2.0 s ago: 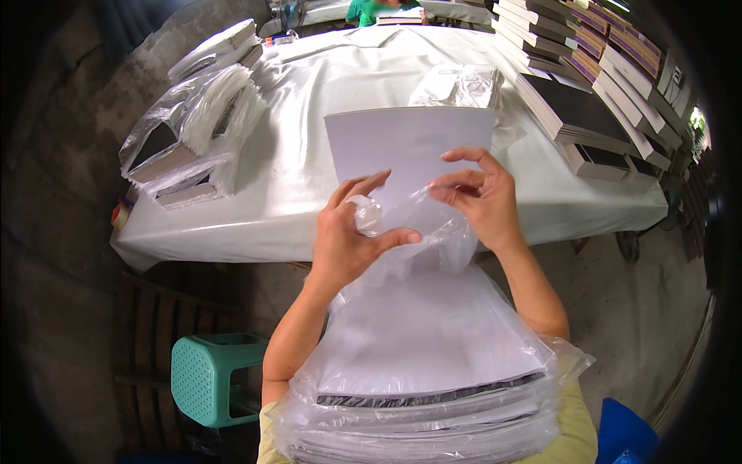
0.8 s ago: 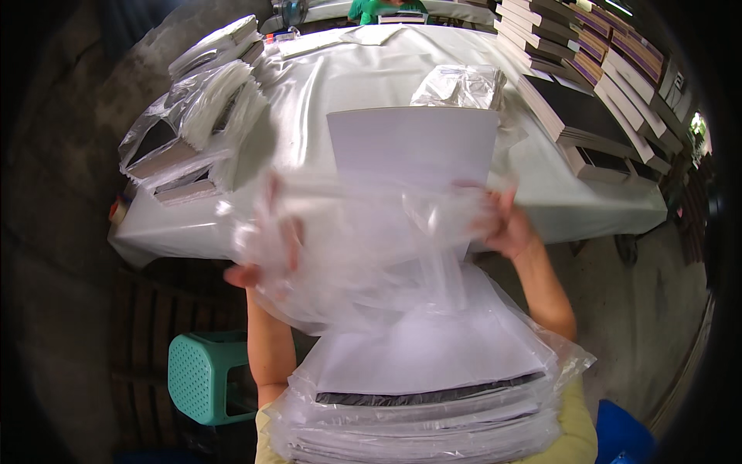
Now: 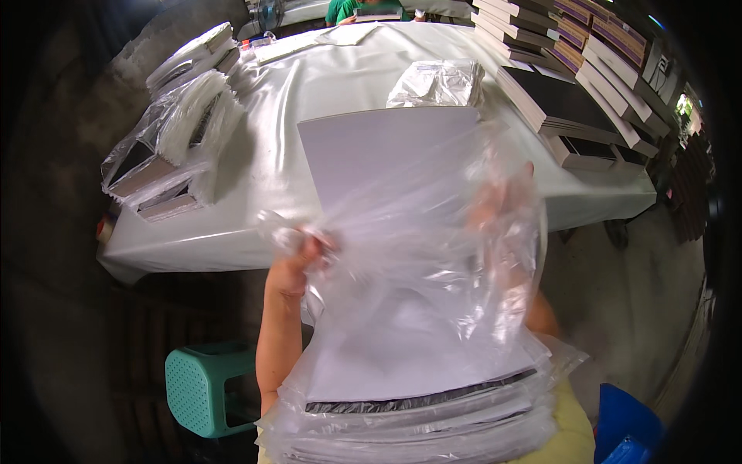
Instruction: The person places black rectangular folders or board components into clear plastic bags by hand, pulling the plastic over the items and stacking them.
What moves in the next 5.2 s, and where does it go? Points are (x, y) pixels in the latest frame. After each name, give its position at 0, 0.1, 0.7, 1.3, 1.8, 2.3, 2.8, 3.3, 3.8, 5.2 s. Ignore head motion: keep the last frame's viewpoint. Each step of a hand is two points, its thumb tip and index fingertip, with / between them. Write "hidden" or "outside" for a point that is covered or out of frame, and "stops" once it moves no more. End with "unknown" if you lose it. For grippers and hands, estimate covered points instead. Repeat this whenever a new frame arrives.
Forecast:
black and white board: (394, 183) (394, 183) (394, 183) (389, 205) (394, 291) (409, 332) stops
bunch of clear plastic bags: (285, 238) (255, 229) (255, 227) (272, 225) (320, 263) (323, 275) (335, 254) (341, 209) (331, 219) (210, 241)
clear plastic bag: (417, 255) (352, 259) (371, 218) (389, 184) (405, 297) (409, 332) stops
clear plastic bag: hidden hidden hidden hidden hidden hidden hidden (374, 219) (368, 225) (350, 246)
left hand: (297, 246)/(304, 230) (260, 233)/(274, 203) (264, 246)/(293, 210) (280, 198)/(286, 174) (338, 285)/(350, 268) (330, 273)/(324, 269) (309, 226)/(342, 173) (372, 229)/(363, 212) (366, 220)/(358, 206) (238, 217)/(229, 228)
right hand: (524, 173)/(476, 170) (496, 229)/(438, 236) (475, 208)/(465, 165) (497, 169)/(491, 131) (497, 261)/(481, 233) (453, 260)/(453, 260) (361, 252)/(362, 220) (397, 204)/(385, 179) (384, 205)/(373, 186) (417, 167)/(420, 151)

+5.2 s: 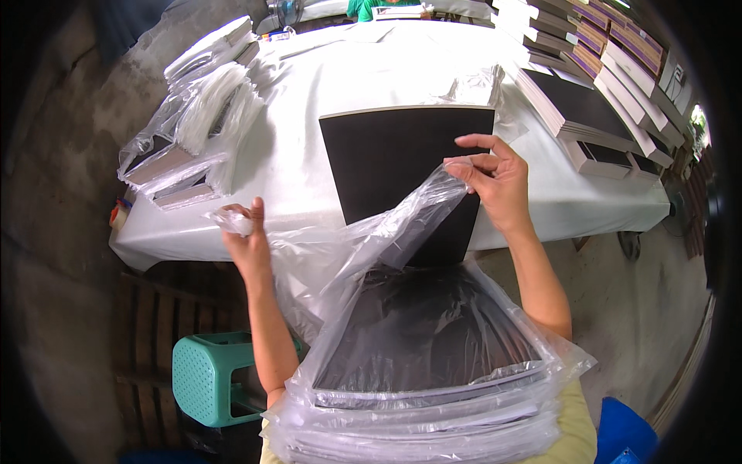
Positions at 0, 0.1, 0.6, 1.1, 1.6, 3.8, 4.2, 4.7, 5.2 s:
black and white board: (407, 177) (407, 177) (407, 177) (407, 177) (407, 177) (417, 196) (422, 338) (427, 329) (428, 336)
bunch of clear plastic bags: (234, 222) (252, 207) (369, 201) (243, 203) (275, 277) (344, 262) (339, 271) (348, 262) (338, 241)
clear plastic bag: (377, 238) (372, 239) (410, 241) (370, 249) (381, 253) (417, 199) (422, 338) (427, 331) (428, 338)
left hand: (265, 199)/(255, 210) (298, 193)/(277, 181) (404, 194)/(413, 193) (258, 228)/(295, 199) (332, 291)/(386, 234) (352, 268)/(352, 259) (360, 282)/(356, 275) (367, 269)/(364, 265) (335, 196)/(357, 172)
right hand: (451, 164)/(454, 148) (448, 170)/(451, 163) (446, 183)/(446, 213) (514, 192)/(472, 196) (510, 226)/(475, 202) (490, 236)/(480, 247) (477, 283)/(470, 278) (476, 273)/(473, 256) (451, 239)/(450, 207)

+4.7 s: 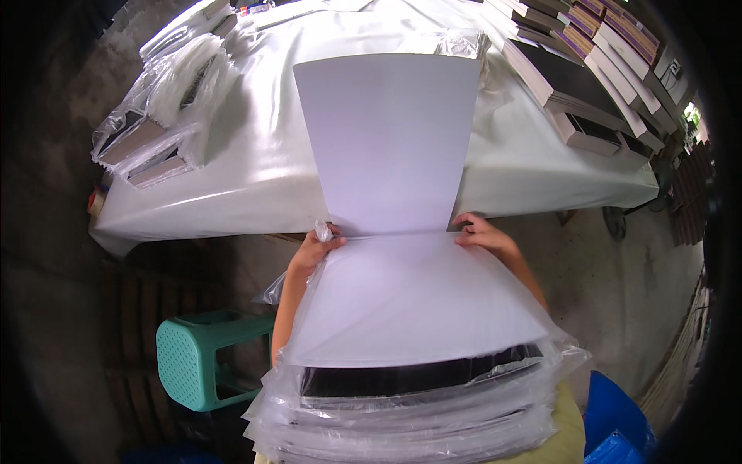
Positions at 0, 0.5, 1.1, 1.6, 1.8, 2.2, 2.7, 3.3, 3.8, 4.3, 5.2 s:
black and white board: (388, 142) (388, 142) (388, 142) (388, 142) (388, 142) (388, 142) (388, 142) (388, 142) (388, 142) (388, 142) (391, 169)
bunch of clear plastic bags: (323, 232) (306, 205) (342, 179) (247, 176) (377, 161) (356, 162) (350, 166) (300, 231) (219, 184) (230, 184) (238, 151)
clear plastic bag: hidden hidden (381, 169) (363, 199) (399, 208) (394, 201) (395, 205) (410, 237) (332, 231) (337, 220) (386, 139)
left hand: (343, 239)/(340, 234) (300, 156)/(326, 132) (370, 170)/(373, 169) (292, 167)/(295, 158) (413, 179)/(393, 149) (393, 166)/(386, 154) (386, 156)/(394, 159) (325, 267)/(346, 247) (220, 227)/(288, 146) (198, 197)/(253, 157) (271, 158)/(276, 144)
right hand: (457, 241)/(454, 223) (429, 202)/(427, 169) (419, 128)/(417, 149) (420, 144)/(418, 141) (408, 149)/(405, 147) (415, 146)/(408, 141) (423, 134)/(415, 161) (554, 112)/(533, 109) (475, 279)/(443, 273) (451, 276)/(412, 241) (511, 117)/(509, 108)

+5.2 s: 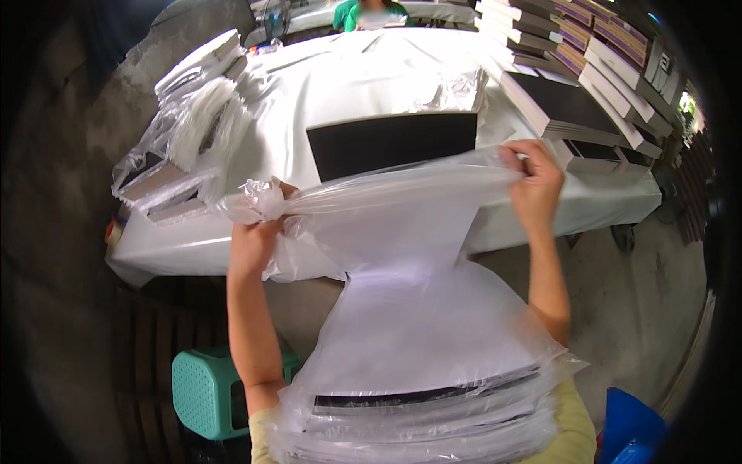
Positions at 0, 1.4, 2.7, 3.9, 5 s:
black and white board: (400, 220) (414, 336) stops
bunch of clear plastic bags: (257, 202) (356, 229) (302, 208) (356, 264) (262, 236)
clear plastic bag: (394, 197) (414, 336) stops
clear plastic bag: hidden hidden (376, 238) (441, 233) (399, 244)
left hand: (289, 209)/(293, 196) (373, 236)/(379, 183) (306, 194)/(327, 215) (379, 302)/(390, 282) (268, 246)/(295, 210)
right hand: (510, 157)/(508, 149) (379, 205)/(386, 199) (408, 188)/(408, 150) (498, 129)/(491, 139) (578, 262)/(481, 191)

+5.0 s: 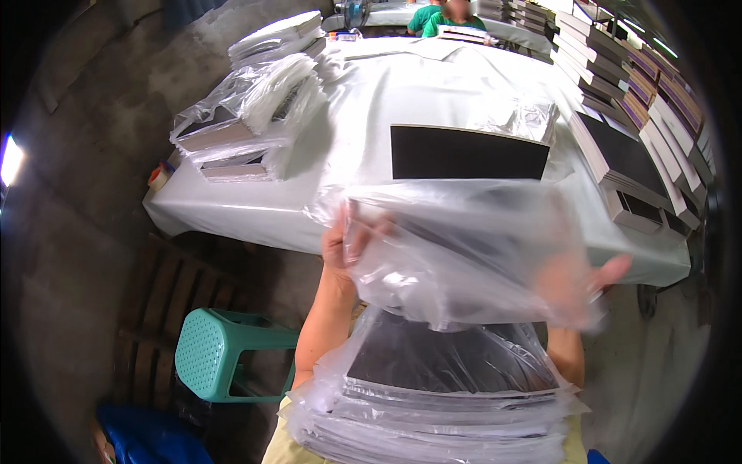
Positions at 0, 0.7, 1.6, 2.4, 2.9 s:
black and white board: (464, 191) (466, 208) (451, 326) (469, 340) (469, 340)
bunch of clear plastic bags: (336, 215) (398, 184) (380, 260) (434, 212) (392, 204)
clear plastic bag: (464, 253) (474, 180) (450, 329) (468, 342) (468, 342)
left hand: (341, 225)/(374, 198) (376, 168)/(396, 130) (399, 273)/(399, 265) (444, 229)/(459, 187) (405, 192)/(426, 202)
right hand: (613, 304)/(547, 221) (543, 177)/(552, 147) (502, 294)/(499, 290) (457, 217)/(463, 212) (500, 196)/(509, 185)

